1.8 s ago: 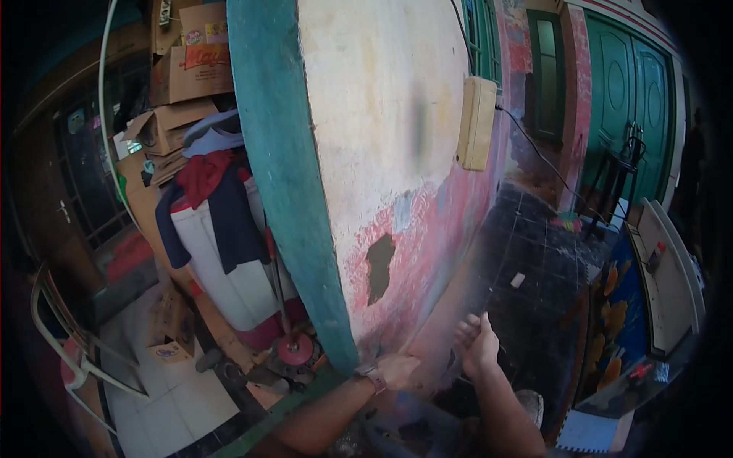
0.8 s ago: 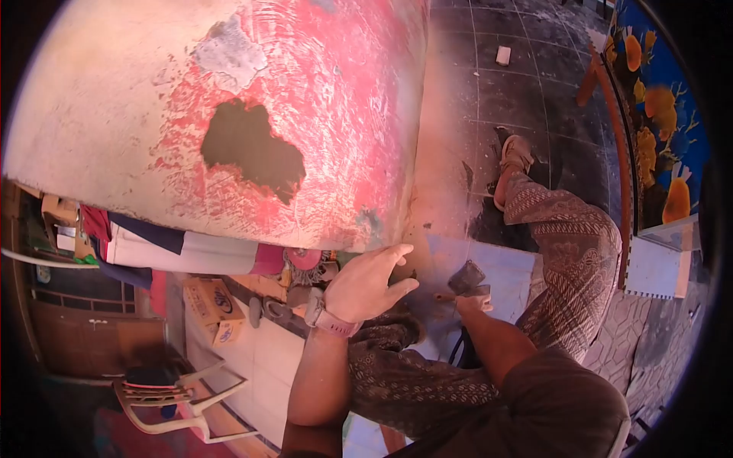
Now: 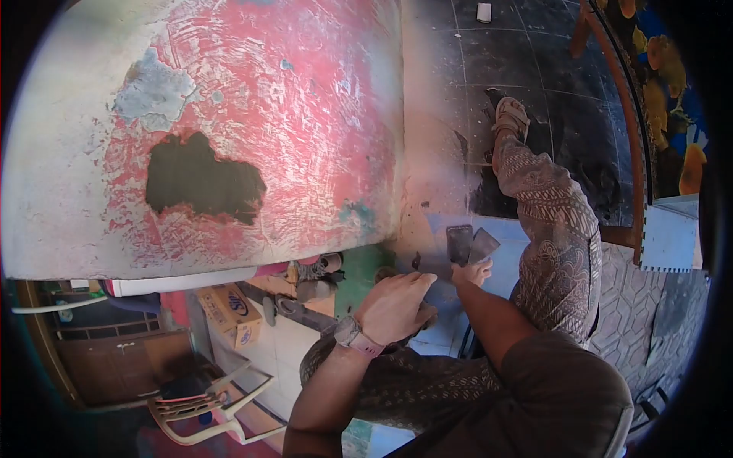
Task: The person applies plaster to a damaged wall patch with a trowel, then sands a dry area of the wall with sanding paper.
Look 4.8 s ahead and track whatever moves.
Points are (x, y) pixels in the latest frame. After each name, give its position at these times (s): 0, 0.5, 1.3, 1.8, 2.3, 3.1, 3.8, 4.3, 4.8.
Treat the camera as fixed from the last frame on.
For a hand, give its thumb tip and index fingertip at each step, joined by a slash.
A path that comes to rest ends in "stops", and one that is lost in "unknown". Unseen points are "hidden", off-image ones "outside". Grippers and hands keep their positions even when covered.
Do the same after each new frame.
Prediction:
putty knife with wooden handle: (480, 251) (482, 249) (478, 247) (477, 244) (466, 228) (457, 164) (497, 159) (497, 162) (511, 207)
dark folded sandpaper: (459, 244) (463, 242) (460, 244) (462, 242) (449, 223) (429, 115) (454, 118) (455, 127) (433, 172)
left hand: (433, 309)/(431, 278) (434, 310)/(433, 277) (441, 291)/(438, 278) (441, 300)/(438, 264) (437, 294)/(430, 254) (318, 386)/(286, 364) (390, 408)/(353, 383) (418, 446)/(408, 421) (394, 431)/(366, 409)
right hand: (454, 264)/(492, 260) (465, 259)/(481, 234) (456, 248)/(479, 234) (472, 262)/(488, 243) (448, 237)/(474, 222) (444, 171)/(490, 118) (482, 159)/(514, 120) (487, 164)/(519, 124) (501, 237)/(505, 144)

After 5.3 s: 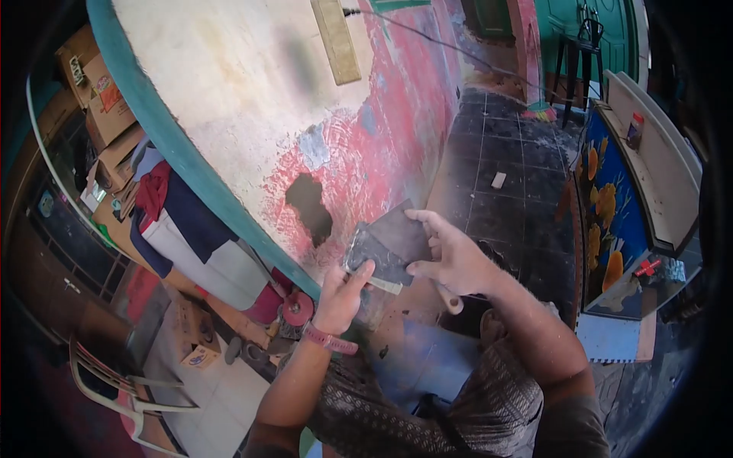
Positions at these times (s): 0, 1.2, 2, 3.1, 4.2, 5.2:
putty knife with wooden handle: (417, 248) (397, 266) (419, 256) (429, 244) (419, 256) (421, 266)
dark folded sandpaper: (377, 260) (381, 304) (403, 300) (401, 274) (404, 299) (403, 301)
left hand: (370, 264)/(378, 267) (368, 291)/(369, 303) (397, 294)/(390, 304) (386, 292)/(383, 278) (402, 303)/(395, 297) (396, 308)/(394, 300)
right hand: (414, 274)/(414, 224) (393, 291)/(395, 285) (411, 282)/(413, 278) (410, 274)/(427, 252) (411, 290)/(418, 265) (415, 288)/(424, 238)

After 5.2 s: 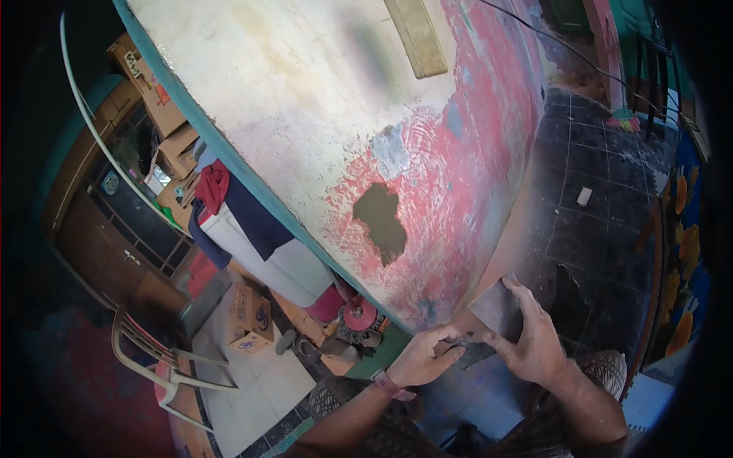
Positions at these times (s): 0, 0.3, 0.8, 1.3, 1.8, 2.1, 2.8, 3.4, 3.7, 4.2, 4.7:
putty knife with wooden handle: (499, 315) (490, 335) (486, 344) (490, 342) (493, 342) (506, 323) (537, 311) (530, 295) (516, 295) (514, 296) (524, 294)
dark folded sandpaper: (470, 348) (457, 354) (449, 353) (451, 353) (460, 355) (463, 350) (453, 343) (444, 381) (437, 382) (438, 385) (454, 385)
left hand: (460, 352)/(460, 342) (464, 355)/(464, 346) (462, 358)/(466, 348) (464, 358)/(468, 348) (464, 358)/(468, 347) (454, 347)/(458, 343) (450, 348)/(467, 325) (445, 373)/(464, 359) (436, 375)/(457, 361) (438, 378)/(459, 361) (453, 376)/(474, 361)
right hand: (487, 340)/(510, 282) (475, 362)/(499, 291) (479, 372)/(487, 300) (485, 367)/(492, 297) (478, 367)/(494, 301) (499, 331)/(493, 317) (560, 275)/(524, 291) (559, 264)/(519, 276) (542, 266)/(504, 278) (540, 265)/(499, 285) (550, 264)/(508, 278)

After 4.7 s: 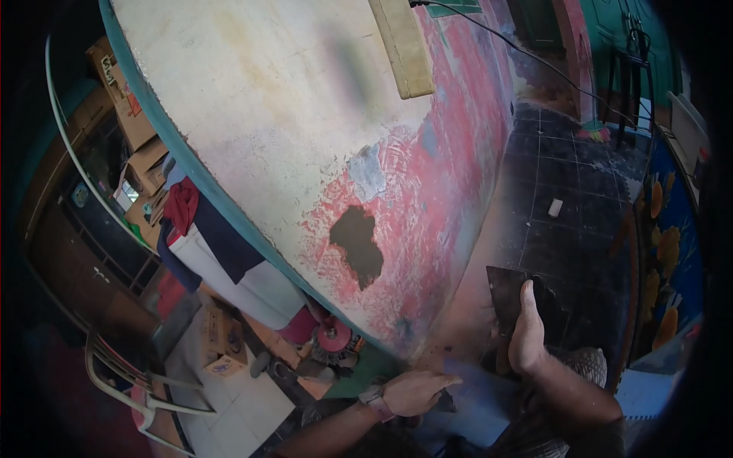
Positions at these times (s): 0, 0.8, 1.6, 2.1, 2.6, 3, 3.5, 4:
putty knife with wooden handle: (507, 310) (479, 228) (388, 164) (385, 156) (387, 156) (388, 155) (384, 161) (396, 155)
dark folded sandpaper: (442, 402) (463, 390) hidden hidden hidden hidden hidden hidden
left hand: (440, 394)/(459, 377) (455, 378)/(479, 365) (449, 380)/(463, 360) (456, 347)/(444, 365) (450, 375)/(446, 368) (451, 363)/(455, 356) (439, 368)/(455, 359) (459, 350)/(453, 362)
right hand: (533, 280)/(490, 296) (495, 193)/(462, 202) (377, 172)/(391, 142) (372, 162)/(393, 137) (370, 168)/(393, 141) (373, 165)/(396, 139) (368, 172)/(392, 146) (380, 166)/(404, 140)

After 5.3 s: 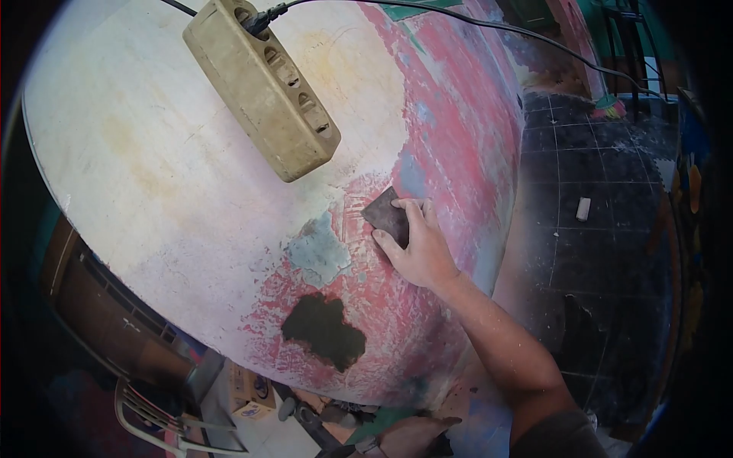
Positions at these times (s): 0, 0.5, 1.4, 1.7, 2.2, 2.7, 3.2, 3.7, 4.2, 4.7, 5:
putty knife with wooden handle: (388, 218) (403, 216) (383, 214) (362, 215) (308, 267) (299, 304) (247, 330) (223, 356) (434, 374) (510, 416) (526, 414)
dark folded sandpaper: hidden (443, 445) (441, 444) (440, 445) (431, 446) (429, 452) (433, 447) (423, 450) (349, 451) (335, 455) (333, 450)
left hand: (451, 427)/(448, 434) (460, 430)/(460, 431) (454, 429)/(446, 437) (454, 430)/(450, 427) (430, 436)/(448, 421) (425, 438)/(447, 426) (433, 432)/(451, 419) (425, 435)/(445, 420) (346, 442)/(362, 427) (331, 445)/(341, 430) (326, 442)/(334, 427)
right hand: (378, 232)/(398, 205) (398, 229)/(414, 204) (379, 232)/(391, 202) (358, 235)/(370, 202) (309, 292)/(315, 247) (290, 322)/(312, 277) (252, 355)/(248, 311) (225, 370)/(217, 329) (422, 364)/(421, 353) (501, 405)/(511, 392) (525, 402)/(528, 392)

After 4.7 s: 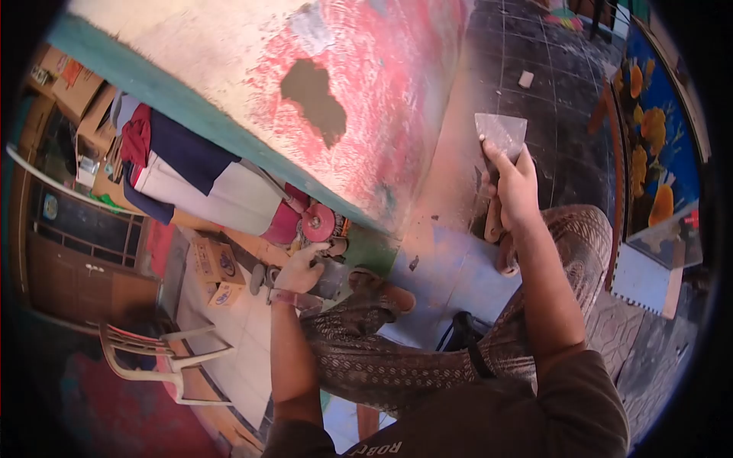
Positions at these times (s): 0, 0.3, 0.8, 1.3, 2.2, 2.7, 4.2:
putty knife with wooden handle: (498, 163) (511, 167) (517, 170) (496, 178) (459, 191) (459, 203) (462, 178)
dark folded sandpaper: (328, 278) (323, 277) (319, 270) (326, 275) (336, 262) (354, 254) (430, 218)
left hand: (321, 267)/(327, 246) (314, 268)/(319, 247) (308, 261)/(315, 239) (314, 264)/(319, 244) (324, 254)/(329, 231) (344, 245)/(350, 224) (405, 219)/(397, 184)
right hand: (489, 142)/(491, 143) (508, 146)/(505, 148) (517, 148)/(514, 151) (492, 157)/(490, 148) (449, 177)/(462, 180) (453, 187)/(467, 189) (447, 210)/(469, 157)

